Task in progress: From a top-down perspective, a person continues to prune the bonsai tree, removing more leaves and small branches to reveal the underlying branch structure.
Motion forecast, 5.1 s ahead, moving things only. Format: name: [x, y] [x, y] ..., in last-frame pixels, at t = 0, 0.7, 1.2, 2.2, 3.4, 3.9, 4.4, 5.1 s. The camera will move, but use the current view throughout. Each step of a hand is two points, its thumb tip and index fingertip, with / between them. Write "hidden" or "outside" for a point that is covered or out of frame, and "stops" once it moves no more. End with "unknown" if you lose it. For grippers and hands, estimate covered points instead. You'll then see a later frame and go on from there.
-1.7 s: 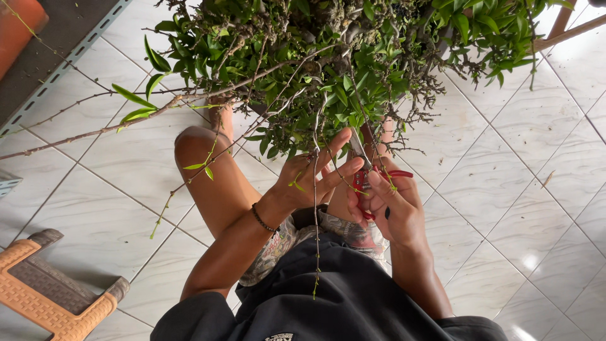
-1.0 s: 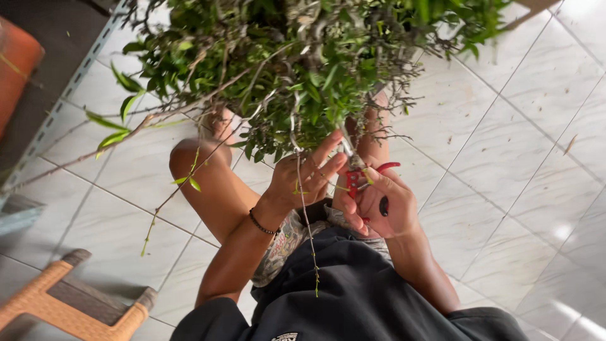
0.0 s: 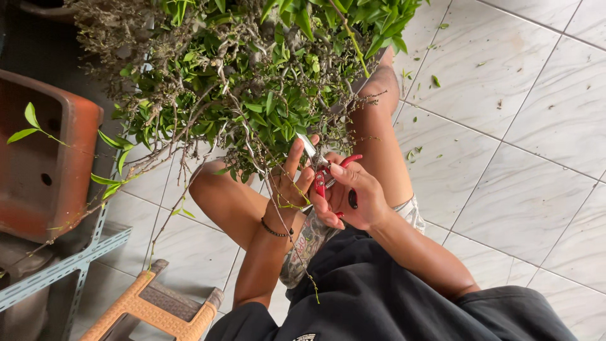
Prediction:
red-handled pruning scissors: [323, 168] [331, 177] [328, 172] [334, 171] [337, 168] [330, 166] stops
left hand: [328, 216]/[314, 172] [310, 182]/[326, 180] [305, 181]/[321, 178] [301, 179]/[326, 168] [313, 179]/[329, 160] [309, 174]/[321, 155] [320, 208]/[321, 158] [312, 180]/[323, 158]
right hand: [336, 171]/[321, 178] [344, 185]/[328, 192] [340, 179]/[326, 190] [350, 184]/[334, 186] [352, 179]/[336, 180] [347, 176]/[329, 175] stops

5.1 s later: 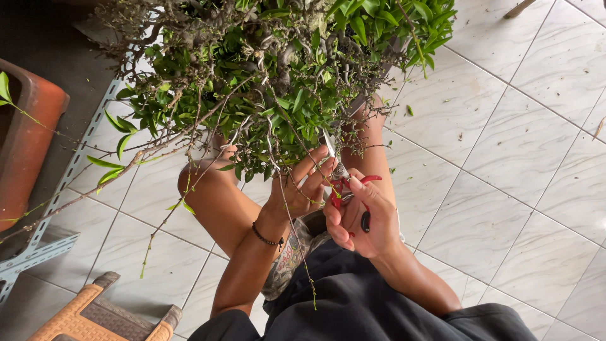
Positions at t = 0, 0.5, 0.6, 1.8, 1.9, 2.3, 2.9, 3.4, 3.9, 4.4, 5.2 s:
red-handled pruning scissors: [340, 173] [336, 171] [337, 172] [342, 169] [342, 168] [349, 166] [340, 169] [344, 169] [337, 165] [332, 164] [330, 161]
left hand: [324, 183]/[340, 162] [318, 180]/[338, 161] [319, 181]/[335, 162] [332, 201]/[330, 178] [327, 191]/[331, 175] [330, 233]/[356, 221] [318, 158]/[318, 137] [323, 129]/[328, 113] [294, 123]/[303, 123] [290, 130]/[302, 126] [291, 128]/[300, 126]
right hand: [356, 184]/[338, 183] [350, 187]/[322, 188] [352, 186]/[322, 188] [347, 178]/[332, 180] [348, 182]/[334, 180] [356, 178]/[347, 181] [341, 185]/[337, 175] [350, 182]/[344, 179] [350, 175]/[328, 183] [344, 176]/[320, 184] [342, 172]/[322, 184]

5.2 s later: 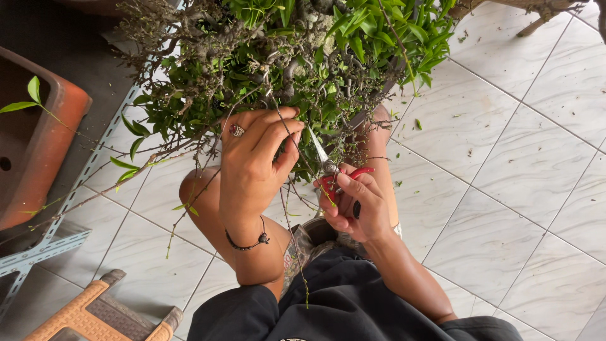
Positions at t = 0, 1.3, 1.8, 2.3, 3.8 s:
right hand: [342, 181]/[322, 192] [335, 191]/[322, 198] [333, 186]/[318, 192] [331, 186]/[331, 200] [327, 178]/[313, 183]

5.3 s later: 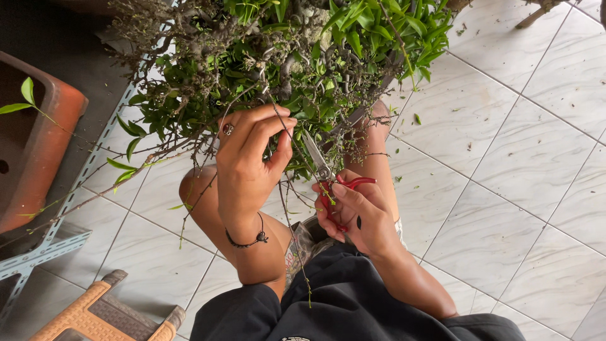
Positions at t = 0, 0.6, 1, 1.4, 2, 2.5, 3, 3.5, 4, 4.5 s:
left hand: [290, 133]/[296, 127] [288, 133]/[296, 128] [299, 140]/[298, 136] [293, 131]/[294, 129] [292, 132]/[294, 130] [293, 132]/[295, 130] [294, 133]/[294, 131] [286, 135]/[294, 132] [293, 142]/[294, 139] [288, 141]/[291, 139]
right hand: [337, 191]/[327, 200] [340, 189]/[329, 194] [338, 192]/[328, 200] [333, 191]/[320, 196] [333, 191]/[319, 196] [330, 193]/[320, 197] [328, 187]/[315, 192] [334, 195]/[323, 197] [334, 191]/[325, 196] [344, 186]/[319, 201]

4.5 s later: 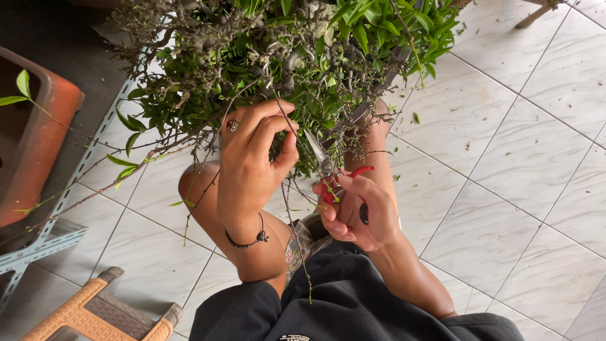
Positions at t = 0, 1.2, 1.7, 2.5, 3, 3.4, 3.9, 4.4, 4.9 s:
red-handled pruning scissors: [330, 170] [328, 173] [335, 199] [342, 156] [337, 153] [337, 152] [344, 157] [357, 210] [332, 189]
left hand: [291, 136]/[294, 134] [292, 134]/[296, 133] [292, 137]/[288, 120] [279, 124]/[278, 120] [280, 125]/[278, 122] [278, 125]/[277, 121] [275, 126]/[274, 124] [295, 128]/[302, 119] [284, 123]/[288, 121]
right hand: [346, 182]/[320, 197] [330, 184]/[324, 192] [336, 216]/[338, 212] [342, 174]/[356, 181] [338, 168]/[350, 183] [336, 167]/[347, 187] [344, 171]/[355, 191] [367, 223]/[368, 234] [340, 203]/[338, 211]

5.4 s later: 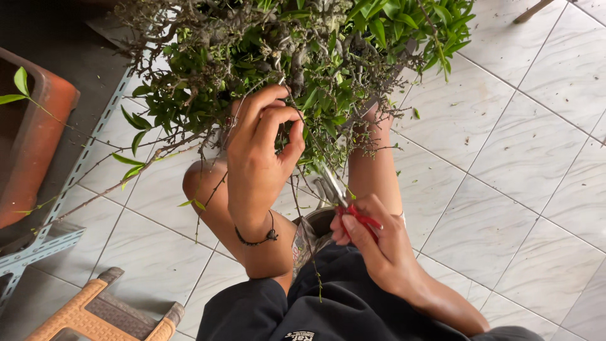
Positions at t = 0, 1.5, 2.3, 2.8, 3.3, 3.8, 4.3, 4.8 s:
red-handled pruning scissors: [343, 203] [336, 168] [337, 165] [340, 171] [336, 165] [334, 161] [330, 158] [333, 162]
left hand: [295, 123]/[295, 124] [296, 123]/[297, 125] [292, 118]/[296, 116] [290, 134]/[312, 118] [291, 120]/[295, 117] [291, 118]/[292, 117] stops
right hand: [348, 223]/[346, 229] [338, 182]/[343, 194] [347, 178]/[352, 198] [349, 186]/[354, 201] [347, 179]/[352, 195] [345, 176]/[375, 121] [342, 170]/[344, 190] [337, 178]/[342, 189]

